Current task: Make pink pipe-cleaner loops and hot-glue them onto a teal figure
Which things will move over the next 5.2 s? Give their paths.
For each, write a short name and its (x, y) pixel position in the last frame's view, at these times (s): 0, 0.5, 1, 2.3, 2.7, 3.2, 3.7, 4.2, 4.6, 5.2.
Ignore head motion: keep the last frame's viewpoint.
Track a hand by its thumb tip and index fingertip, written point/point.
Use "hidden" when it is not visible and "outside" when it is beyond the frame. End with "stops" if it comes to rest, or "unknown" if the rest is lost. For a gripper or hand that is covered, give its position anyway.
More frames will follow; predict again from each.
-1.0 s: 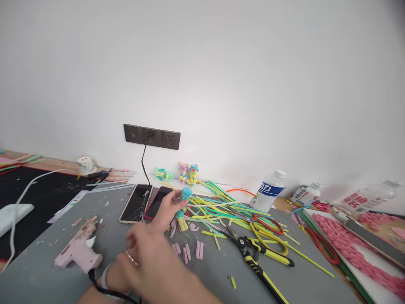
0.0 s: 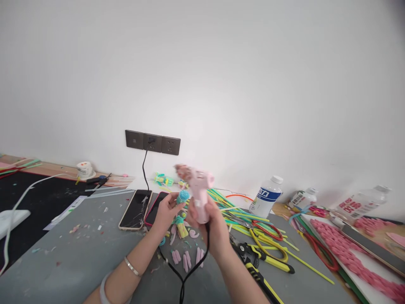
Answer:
pink hot glue gun: (198, 184) (211, 203) (207, 206) (208, 207) (209, 206) (212, 204) (127, 222) (88, 241) (91, 243) (91, 243)
teal and blue pipe-cleaner piece: (184, 197) (179, 195) (179, 196) (178, 195) (178, 195) (178, 195) (186, 198) (189, 200) (180, 192) (171, 187)
yellow and teal pipe-cleaner figure: (182, 228) (182, 228) (182, 228) (182, 228) (182, 228) (182, 228) (182, 228) (182, 228) (180, 222) (192, 211)
left hand: (185, 203)/(182, 197) (181, 199)/(177, 193) (182, 200)/(178, 193) (181, 199)/(177, 192) (180, 199)/(177, 192) (181, 198)/(176, 193) (190, 205)/(188, 198) (192, 208)/(190, 202) (184, 199)/(183, 194) (175, 192)/(173, 188)
right hand: (210, 198)/(199, 205) (213, 208)/(200, 214) (208, 213)/(201, 223) (208, 214)/(201, 223) (208, 213)/(200, 222) (212, 210)/(204, 219) (132, 243)/(142, 206) (92, 264)/(104, 233) (180, 233)/(185, 243) (191, 212)/(192, 201)

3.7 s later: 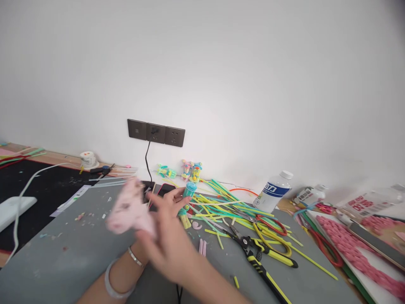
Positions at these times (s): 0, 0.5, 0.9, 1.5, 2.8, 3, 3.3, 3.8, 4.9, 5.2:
pink hot glue gun: (130, 213) (92, 228) (95, 230) stops
teal and blue pipe-cleaner piece: (190, 190) (193, 192) (184, 184) (174, 179) (192, 193) (191, 193) (194, 197) (198, 203) stops
yellow and teal pipe-cleaner figure: (185, 219) (185, 219) (183, 214) (195, 203) (246, 218) (258, 222) (226, 188) (216, 191) stops
left hand: (194, 198)/(191, 190) (195, 200)/(193, 194) (188, 191)/(186, 186) (178, 184)/(176, 179) (194, 196)/(193, 191) (194, 196)/(193, 192) (196, 202)/(195, 195) (199, 207)/(199, 202) (200, 206)/(199, 201) (199, 203)/(198, 198)
right hand: (135, 234)/(145, 197) (96, 250)/(107, 222) (183, 225)/(188, 234) (194, 204)/(195, 194) unknown

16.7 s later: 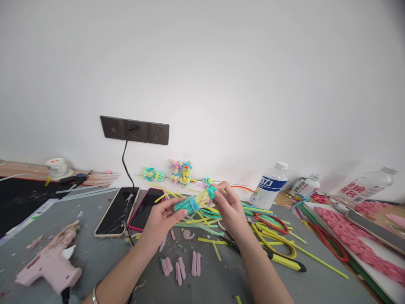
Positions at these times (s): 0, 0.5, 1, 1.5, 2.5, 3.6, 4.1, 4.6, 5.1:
yellow and teal pipe-cleaner figure: (206, 194) (207, 194) (206, 194) (207, 194) (207, 194) (207, 194) (207, 194) (203, 195) (193, 193)
right hand: (215, 191)/(215, 195) (215, 190)/(214, 195) (215, 189)/(215, 195) (215, 190)/(215, 195) (216, 190)/(215, 196) (216, 190)/(216, 196) (216, 190)/(215, 195) (209, 191)/(203, 185) (218, 185)/(212, 184)

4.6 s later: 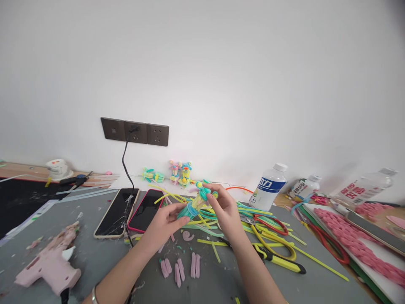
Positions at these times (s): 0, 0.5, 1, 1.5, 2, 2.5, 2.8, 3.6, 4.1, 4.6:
teal and blue pipe-cleaner piece: (189, 212) (187, 210) (171, 197) (188, 212) (189, 216) (190, 218) (190, 217) (186, 213) stops
yellow and teal pipe-cleaner figure: (202, 196) (192, 194) (167, 177) (195, 194) (200, 200) stops
left hand: (191, 217)/(192, 206) (190, 214)/(190, 205) (176, 196)/(175, 189) (192, 217)/(194, 205) (194, 218)/(194, 209) (194, 219)/(196, 210) (194, 221)/(197, 211) (191, 216)/(193, 206) stops
right hand: (208, 193)/(202, 186) (218, 186)/(211, 185) (200, 193)/(204, 205) (202, 196)/(201, 181) (206, 196)/(204, 194) (207, 197)/(205, 196) (211, 193)/(206, 192) (208, 194)/(204, 193) stops

